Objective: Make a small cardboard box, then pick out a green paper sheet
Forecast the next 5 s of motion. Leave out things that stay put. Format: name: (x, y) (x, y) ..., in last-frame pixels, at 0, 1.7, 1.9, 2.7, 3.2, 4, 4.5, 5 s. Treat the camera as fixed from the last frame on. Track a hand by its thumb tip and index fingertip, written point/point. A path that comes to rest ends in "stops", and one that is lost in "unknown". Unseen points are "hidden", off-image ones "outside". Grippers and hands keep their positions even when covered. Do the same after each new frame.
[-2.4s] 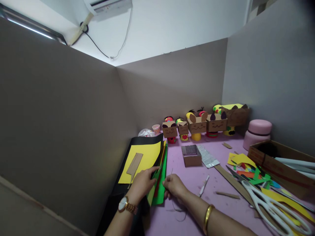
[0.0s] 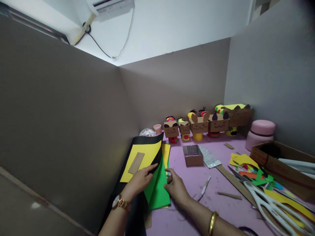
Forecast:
green paper sheet: hidden hidden (161, 184) (158, 178) (155, 181) (221, 213) (143, 149) (140, 163)
stack of black and yellow paper sheets: (142, 163) (142, 162) (141, 162) (137, 162) (137, 162) (142, 164) (152, 162) (160, 161)
left hand: (150, 176)/(157, 164) (153, 179)/(158, 165) (151, 179)/(157, 164) (140, 176)/(148, 160) (134, 176)/(143, 159) (159, 180)/(160, 168) unknown

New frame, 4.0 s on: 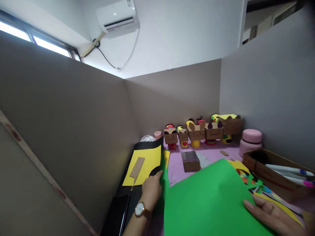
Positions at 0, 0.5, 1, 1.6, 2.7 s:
green paper sheet: (209, 203) (149, 150) (142, 167) stops
stack of black and yellow paper sheets: (144, 167) (153, 166) (161, 165) stops
right hand: (242, 201)/(233, 197) (178, 147)/(174, 144) (153, 165)/(153, 165) (165, 173)/(164, 175) (160, 179)/(159, 181)

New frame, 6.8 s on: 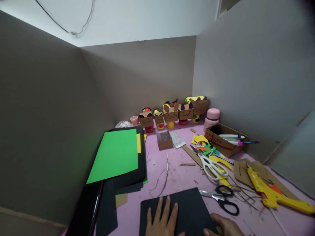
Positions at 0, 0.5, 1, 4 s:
black paper sheet: hidden hidden (176, 206) (182, 213)
black-handled scissors: (220, 198) (218, 199) (214, 191) (224, 196)

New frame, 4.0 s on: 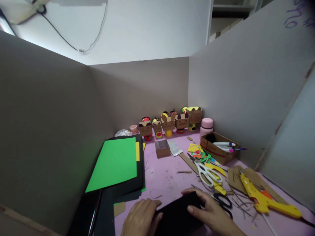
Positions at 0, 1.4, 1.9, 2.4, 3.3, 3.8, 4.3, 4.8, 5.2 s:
black paper sheet: (178, 216) (181, 220) (181, 221) (180, 224) (177, 231) (180, 225) (183, 222) stops

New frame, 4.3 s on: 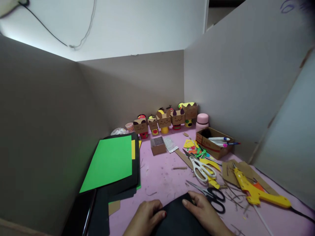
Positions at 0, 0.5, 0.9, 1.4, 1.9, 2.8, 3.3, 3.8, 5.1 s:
black paper sheet: (176, 219) (177, 218) (178, 220) (170, 225) (170, 223) (170, 224) (168, 222) (169, 217) (168, 217)
left hand: (165, 212)/(160, 220) (166, 210)/(163, 220) (165, 216)/(161, 222) (141, 209)/(139, 219) (142, 208)/(142, 218) (143, 212)/(146, 206) (143, 210)/(145, 206) (143, 208)/(143, 202) (139, 209)/(142, 206)
right hand: (182, 200)/(185, 206) (183, 201)/(181, 201) (185, 200)/(181, 205) (187, 197)/(183, 200) (187, 197)/(184, 191) (188, 198)/(188, 194) (187, 197)/(187, 195) (186, 197)/(185, 191) (186, 197)/(185, 196)

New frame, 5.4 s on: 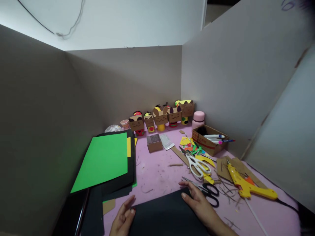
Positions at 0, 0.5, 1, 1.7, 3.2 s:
black paper sheet: (163, 215) (164, 221) (163, 222) (163, 222) (167, 232)
left hand: (134, 207)/(135, 199) (135, 209)/(136, 206) (134, 210)/(136, 205) (136, 212)/(136, 208) (137, 224)/(141, 221)
right hand: (181, 194)/(179, 185) (182, 193)/(179, 182) (181, 195)/(178, 187) (182, 195)/(181, 193) (187, 207)/(183, 206)

